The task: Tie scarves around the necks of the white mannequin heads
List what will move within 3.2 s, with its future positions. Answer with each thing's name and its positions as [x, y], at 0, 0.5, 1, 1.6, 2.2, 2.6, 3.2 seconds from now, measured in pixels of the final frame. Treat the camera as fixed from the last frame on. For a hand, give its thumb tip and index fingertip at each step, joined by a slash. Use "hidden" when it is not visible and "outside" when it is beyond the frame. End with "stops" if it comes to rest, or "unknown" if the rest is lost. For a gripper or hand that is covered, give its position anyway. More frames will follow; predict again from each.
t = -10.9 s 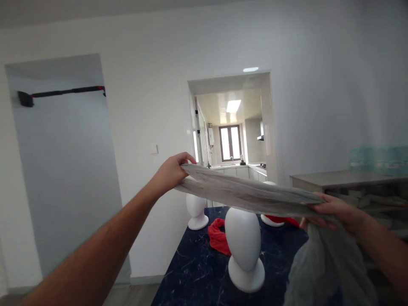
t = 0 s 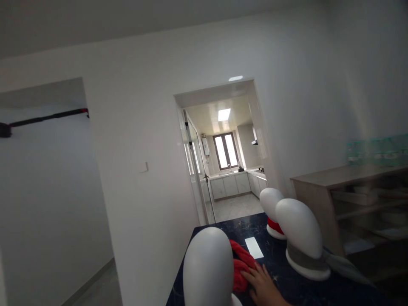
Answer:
red scarf: [241, 264] [249, 230] [268, 219] [306, 241] [347, 262] [366, 230] [295, 243]
right hand: [255, 293]/[240, 270] [252, 219]/[247, 222] [265, 188]/[272, 184] [281, 191]/[274, 181] [302, 206]/[297, 203] [310, 192]/[311, 195] [307, 281]/[271, 264]

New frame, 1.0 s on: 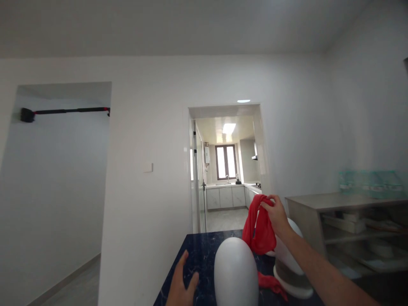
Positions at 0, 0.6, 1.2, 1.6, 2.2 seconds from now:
red scarf: [260, 228] [288, 245] [314, 259] [328, 236] [278, 242]
right hand: [260, 202]/[267, 199] [274, 205]/[268, 196] [290, 220]/[286, 218] [297, 209]/[298, 212] [287, 279]/[259, 267]

